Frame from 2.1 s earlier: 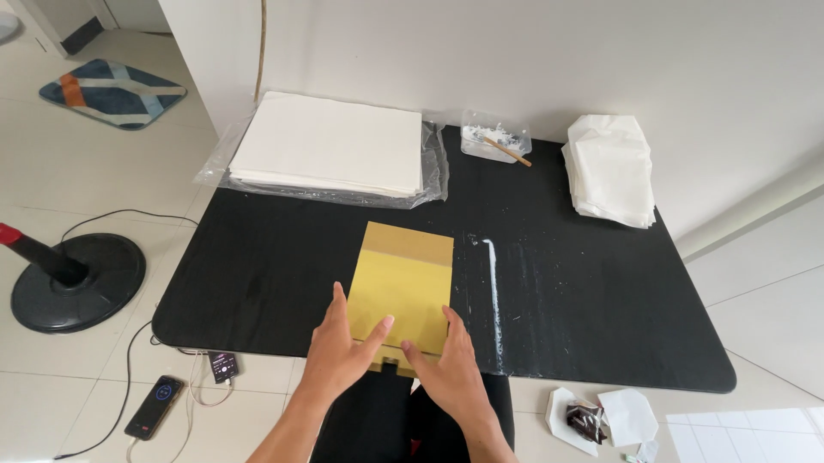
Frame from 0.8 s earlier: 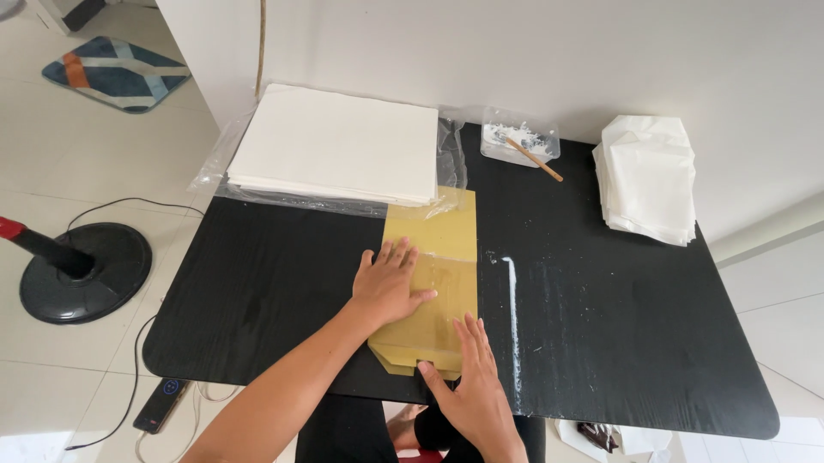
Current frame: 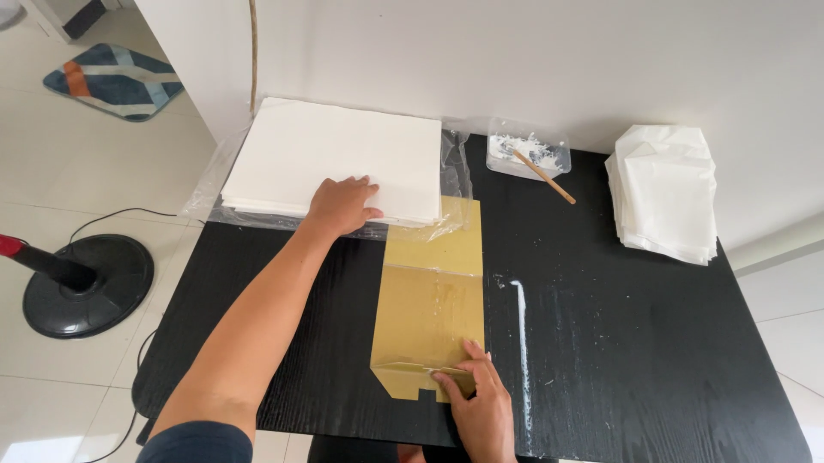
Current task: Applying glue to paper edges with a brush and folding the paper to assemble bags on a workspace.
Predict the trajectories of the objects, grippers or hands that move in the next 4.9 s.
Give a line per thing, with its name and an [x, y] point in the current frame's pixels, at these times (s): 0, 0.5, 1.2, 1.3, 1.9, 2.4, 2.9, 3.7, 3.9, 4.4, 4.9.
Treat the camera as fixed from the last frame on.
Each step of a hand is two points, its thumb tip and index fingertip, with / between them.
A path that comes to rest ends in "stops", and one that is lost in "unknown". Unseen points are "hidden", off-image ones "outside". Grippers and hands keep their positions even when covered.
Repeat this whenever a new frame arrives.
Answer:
white paper sheet: [337, 157] [337, 154] [338, 159] [337, 160] [325, 190] [255, 337] [302, 355] [362, 341] stops
left hand: [379, 211]/[375, 187] [353, 208]/[368, 206] [364, 197]/[368, 202] [372, 191]/[365, 199] [304, 244]/[297, 253] [219, 390]/[238, 393] [312, 403]/[312, 366] [376, 395]/[357, 344] [377, 397]/[356, 346] [386, 401]/[361, 347] [386, 402]/[361, 349]
right hand: [436, 377]/[450, 373] [437, 373]/[452, 373] [442, 373]/[455, 373] [443, 373]/[455, 367] [450, 374]/[457, 365] [464, 378]/[466, 377] [442, 386]/[447, 382] [461, 385]/[461, 385] [463, 385]/[465, 383] stops

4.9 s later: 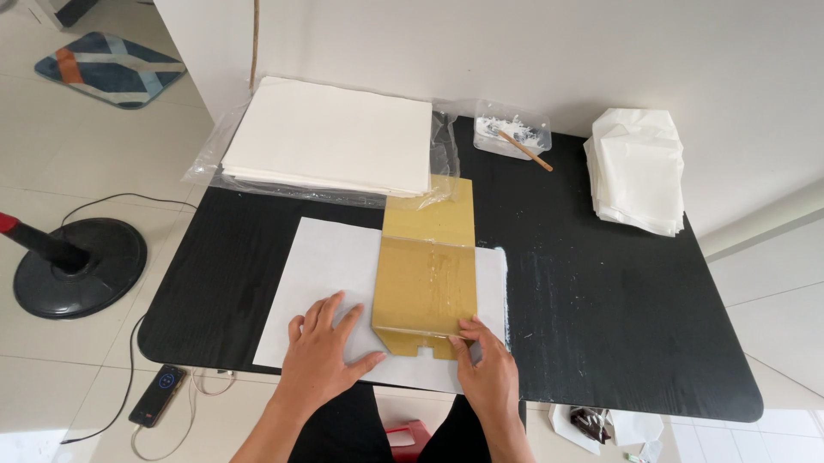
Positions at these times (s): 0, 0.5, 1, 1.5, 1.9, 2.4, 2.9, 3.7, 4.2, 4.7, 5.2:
yellow cardboard template: [426, 268] [422, 264] [422, 262] [422, 262] [423, 263] [424, 262] [422, 262] [433, 223] stops
white paper sheet: [363, 300] [360, 300] [358, 299] [358, 299] [358, 300] [359, 302] [359, 298] [420, 306] [423, 309] [424, 311] [426, 316]
left hand: [382, 354]/[358, 308] [382, 354]/[357, 309] [382, 355]/[357, 308] [381, 353]/[357, 307] [353, 385]/[321, 304] [310, 376]/[300, 318] [340, 300]/[292, 280] [395, 255]/[373, 231] [418, 275]/[391, 241] [425, 278]/[395, 247] [426, 289]/[396, 243]
right hand: [455, 339]/[459, 338] [447, 336]/[451, 333] [447, 336]/[450, 332] [433, 350]/[448, 330] [431, 354]/[444, 338] [430, 355]/[446, 348] [430, 354]/[445, 348] [440, 360]/[449, 318] [457, 372]/[449, 330] [446, 315]/[456, 309] [401, 406]/[402, 384]

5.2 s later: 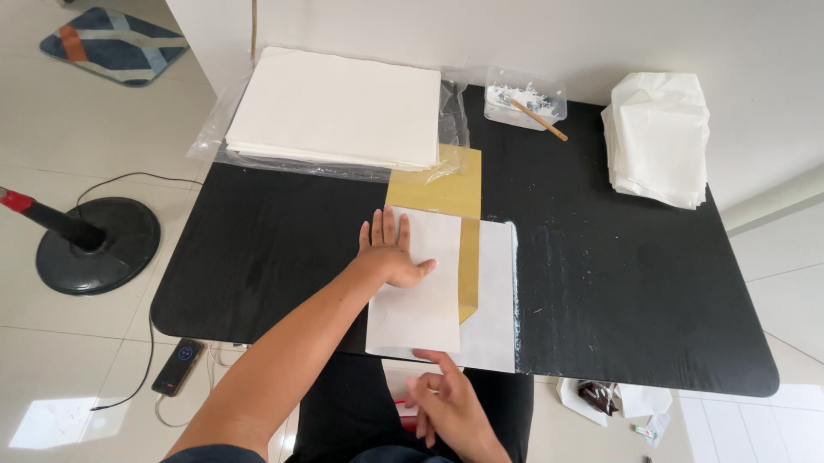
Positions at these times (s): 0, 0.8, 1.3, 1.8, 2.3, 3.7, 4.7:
left hand: [434, 262]/[403, 216] [436, 266]/[404, 218] [436, 264]/[404, 216] [437, 263]/[405, 217] [436, 264]/[404, 217] [423, 274]/[397, 237] [435, 298]/[423, 248]
right hand: [409, 377]/[410, 356] [368, 396]/[376, 344] [358, 359]/[370, 390] [374, 353]/[349, 366] [376, 357]/[356, 348] [428, 259]/[432, 233] [427, 255]/[450, 224]

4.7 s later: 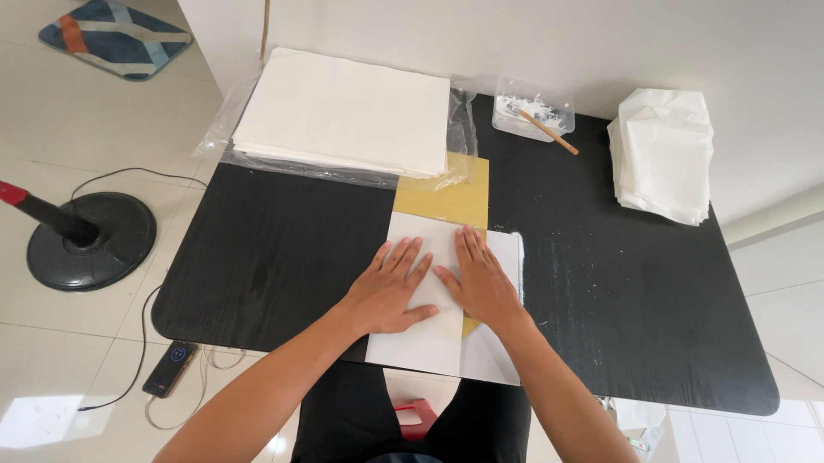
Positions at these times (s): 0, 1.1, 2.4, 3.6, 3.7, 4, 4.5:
left hand: [441, 311]/[430, 259] [430, 322]/[405, 272] [437, 329]/[430, 236] [458, 310]/[449, 243] [459, 307]/[449, 243] [481, 311]/[466, 249] [473, 321]/[464, 253]
right hand: [433, 267]/[456, 235] [415, 262]/[427, 229] [466, 259]/[494, 219] [467, 266]/[479, 233] [468, 267]/[479, 234] [485, 275]/[480, 241] [483, 305]/[476, 277]

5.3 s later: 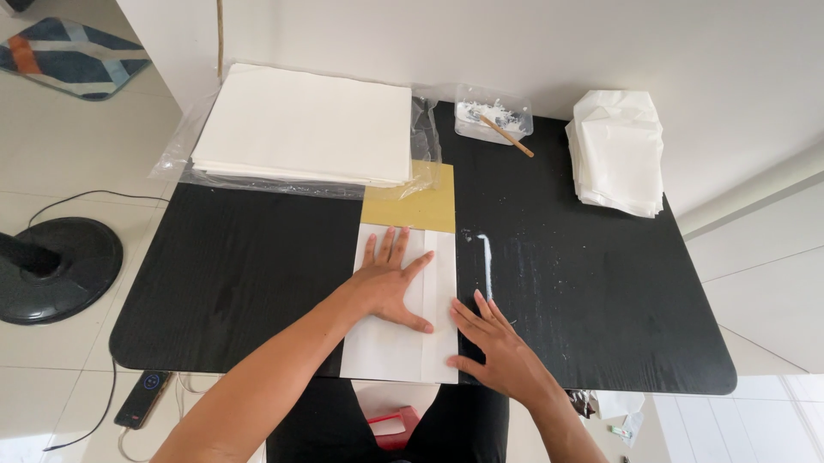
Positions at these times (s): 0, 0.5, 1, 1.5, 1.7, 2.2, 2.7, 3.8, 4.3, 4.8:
wooden glue brush: [506, 135] [506, 135] [506, 135] [506, 135] [506, 135] [506, 135] [506, 135] [527, 113] [544, 108] [554, 110]
left hand: [431, 336]/[431, 253] [432, 337]/[431, 248] [437, 335]/[426, 249] [424, 322]/[422, 245] [424, 311]/[429, 252] [419, 320]/[458, 263] [419, 316]/[462, 267] [414, 285]/[462, 259] [416, 295]/[463, 259] [419, 299]/[461, 261]
right hand: [449, 362]/[449, 307] [447, 354]/[447, 291] [438, 296]/[451, 247] [418, 401]/[464, 325] [435, 377]/[459, 329] [521, 341]/[556, 313] [536, 197]/[572, 179] [532, 115]/[524, 117] [549, 107]/[539, 105] [561, 104]/[557, 108]

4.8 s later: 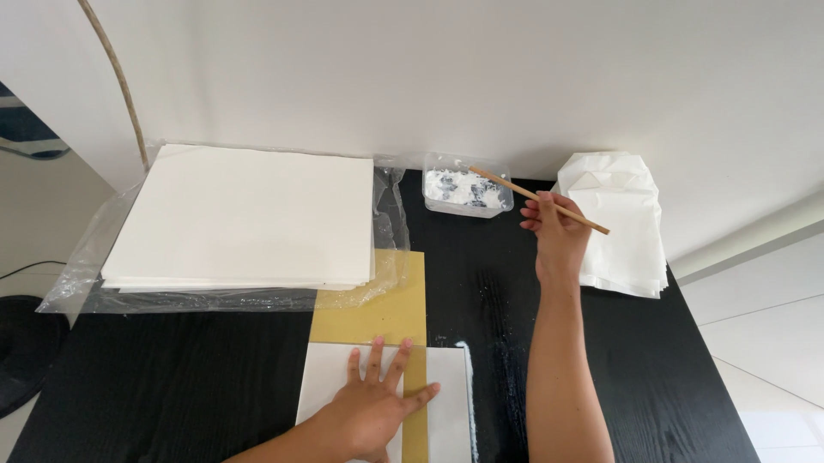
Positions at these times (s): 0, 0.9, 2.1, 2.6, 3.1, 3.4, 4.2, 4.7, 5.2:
wooden glue brush: [536, 198] [570, 203] [542, 294] [542, 291] [539, 295] [549, 289] [566, 393] [575, 403] [568, 379]
right hand: [544, 191]/[539, 192] [581, 196]/[576, 201] [532, 290]/[522, 293] [529, 293]/[521, 294] [530, 292]/[519, 297] [534, 289]/[528, 296] [517, 378]/[516, 374] [521, 396]/[516, 393] [527, 380]/[509, 388]

